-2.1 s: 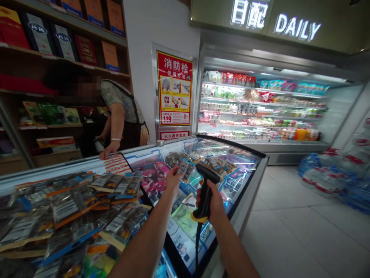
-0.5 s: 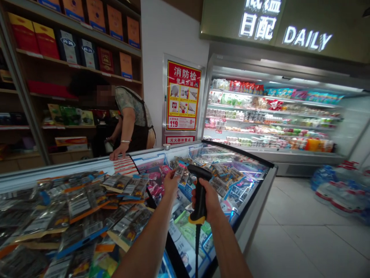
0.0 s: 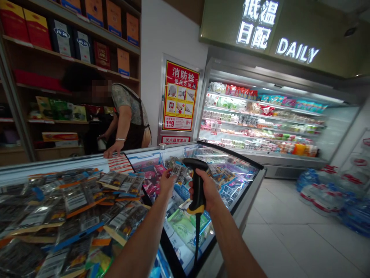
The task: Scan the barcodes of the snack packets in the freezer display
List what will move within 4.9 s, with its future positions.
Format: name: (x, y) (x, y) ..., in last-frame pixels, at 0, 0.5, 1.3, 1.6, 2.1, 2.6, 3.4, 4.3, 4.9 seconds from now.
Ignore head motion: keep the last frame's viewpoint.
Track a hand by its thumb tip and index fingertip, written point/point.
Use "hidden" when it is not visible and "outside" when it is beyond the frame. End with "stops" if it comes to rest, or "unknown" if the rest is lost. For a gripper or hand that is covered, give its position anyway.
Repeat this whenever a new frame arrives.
black and yellow barcode scanner: (197, 185) (200, 187) (195, 188) (215, 191) (210, 192) (178, 191) (174, 184) (168, 205) (161, 203)
small clear snack packet: (178, 173) (178, 176) (164, 173) (159, 172) hidden hidden hidden hidden hidden
right hand: (196, 170)/(191, 176) (198, 169)/(193, 176) (194, 170)/(190, 177) (212, 174)/(210, 181) (211, 174)/(208, 181) (203, 176)/(200, 177) (208, 180)/(209, 184) (205, 184)/(204, 184) (204, 185)/(204, 184)

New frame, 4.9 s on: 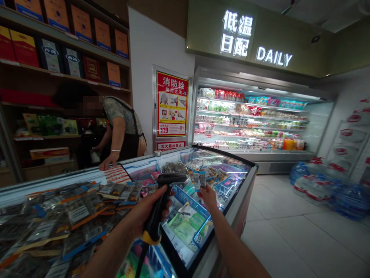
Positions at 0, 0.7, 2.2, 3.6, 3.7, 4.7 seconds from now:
black and yellow barcode scanner: (160, 206) (155, 208) (120, 195) (151, 206) (153, 207) (136, 198)
small clear snack packet: (199, 179) (199, 182) (164, 193) hidden hidden hidden
orange-edged snack packet: hidden hidden hidden (200, 181) (201, 181) (168, 188)
left hand: (167, 187)/(172, 195) (166, 189)/(169, 198) (129, 177)/(130, 187) (162, 188)/(163, 198) (163, 189)/(165, 199) (147, 180)/(148, 190)
right hand: (200, 187)/(200, 186) (200, 187)/(200, 189) (190, 179)/(191, 175) (203, 187)/(203, 184) (203, 185)/(204, 184) (173, 186)/(171, 182)

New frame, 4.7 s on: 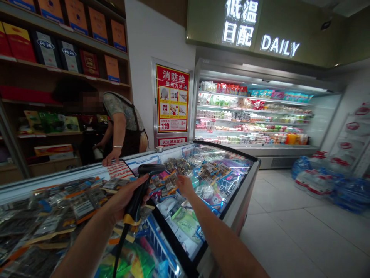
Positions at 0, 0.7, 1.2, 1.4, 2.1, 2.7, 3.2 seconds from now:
black and yellow barcode scanner: (139, 193) (145, 197) (151, 201) (152, 202) (152, 202) (133, 194) (114, 193)
small clear snack packet: hidden (207, 172) (200, 175) (202, 176) (202, 177) (199, 177) (170, 182)
left hand: (149, 175)/(151, 185) (156, 182)/(155, 195) (166, 185)/(164, 195) (166, 186)/(164, 197) (163, 183)/(163, 193) (146, 176)/(143, 189) (133, 176)/(125, 187)
right hand: (175, 181)/(174, 177) (211, 172)/(213, 168) (206, 178)/(206, 178) (207, 179)/(208, 179) (207, 181)/(208, 180) (203, 179)/(203, 179) (180, 178)/(179, 177)

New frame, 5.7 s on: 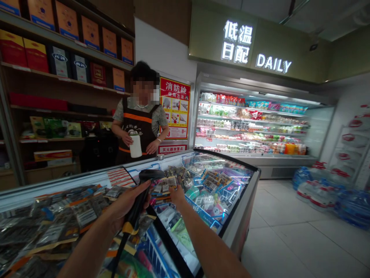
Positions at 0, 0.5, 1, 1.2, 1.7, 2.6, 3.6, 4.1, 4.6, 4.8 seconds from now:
black and yellow barcode scanner: (139, 200) (148, 204) (158, 208) (163, 213) (164, 215) (161, 212) (162, 211) (162, 211) (160, 208) (151, 203)
small clear snack packet: (169, 184) (177, 180) hidden hidden hidden hidden hidden hidden hidden hidden
small clear snack packet: hidden (210, 177) (215, 181) (214, 184) (214, 186) (215, 188) (214, 187) (214, 187) (215, 187) (208, 186)
left hand: (152, 180)/(152, 192) (160, 185)/(158, 198) (170, 189)/(168, 199) (176, 192)/(175, 203) (178, 196)/(176, 206) (172, 192)/(174, 201) (172, 195)/(172, 203) (175, 193)/(172, 205) (172, 190)/(171, 200) (164, 186)/(161, 199)
right hand: (166, 186)/(166, 184) (210, 182)/(212, 177) (213, 188)/(215, 184) (210, 192)/(215, 188) (211, 193)/(216, 189) (213, 194)/(215, 190) (215, 194)/(217, 190) unknown

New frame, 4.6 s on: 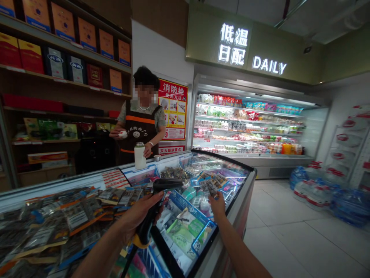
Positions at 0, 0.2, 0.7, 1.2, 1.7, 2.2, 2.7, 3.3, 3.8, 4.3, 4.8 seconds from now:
black and yellow barcode scanner: (152, 210) (144, 205) (138, 205) (140, 207) (152, 211) (154, 213) (152, 213) (129, 204) (127, 205) (148, 211) (156, 215)
small clear snack packet: (209, 188) (202, 187) (173, 188) (174, 190) hidden hidden hidden hidden hidden hidden hidden
small clear snack packet: hidden hidden hidden (205, 178) (205, 184) (204, 188) (205, 187) (203, 187) (173, 189) hidden hidden
left hand: (165, 191)/(164, 202) (157, 188)/(154, 201) (152, 186)/(149, 201) (156, 191)/(150, 204) (167, 195)/(163, 207) (168, 195)/(165, 207) (166, 193)/(165, 204) (146, 187)/(140, 203) (145, 187)/(138, 202) (164, 195)/(159, 207) (170, 196)/(169, 208)
right hand: (210, 196)/(213, 192) (203, 195)/(207, 190) (175, 195)/(176, 188) (207, 183)/(208, 178) (207, 195)/(208, 192) (207, 196)/(208, 194) (207, 197)/(209, 194) (204, 196)/(206, 191) (178, 193)/(178, 188) (218, 188)/(220, 188) (218, 189)/(222, 191)

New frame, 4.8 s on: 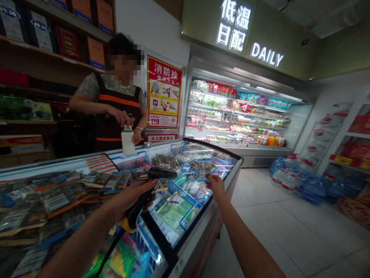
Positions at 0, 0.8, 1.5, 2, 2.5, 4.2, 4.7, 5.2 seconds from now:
black and yellow barcode scanner: (145, 197) (141, 197) (143, 194) (145, 194) (143, 192) (129, 192) (135, 192) (139, 191)
small clear snack packet: (205, 169) (193, 176) (193, 177) (193, 177) (194, 176) (164, 174) (164, 174) hidden
small clear snack packet: hidden hidden hidden hidden hidden (195, 166) (198, 175) (199, 185)
left hand: (159, 179)/(158, 190) (156, 176)/(156, 188) (155, 175)/(156, 184) (158, 176)/(158, 183) (155, 175)/(157, 184) (148, 180)/(139, 192) (154, 180)/(146, 191) (157, 179)/(150, 191)
right hand: (207, 175)/(211, 177) (197, 182)/(200, 184) (197, 182)/(201, 184) (198, 182)/(201, 184) (198, 182)/(202, 184) (192, 172)/(191, 166) (196, 180)/(197, 181) (198, 189)/(204, 185)

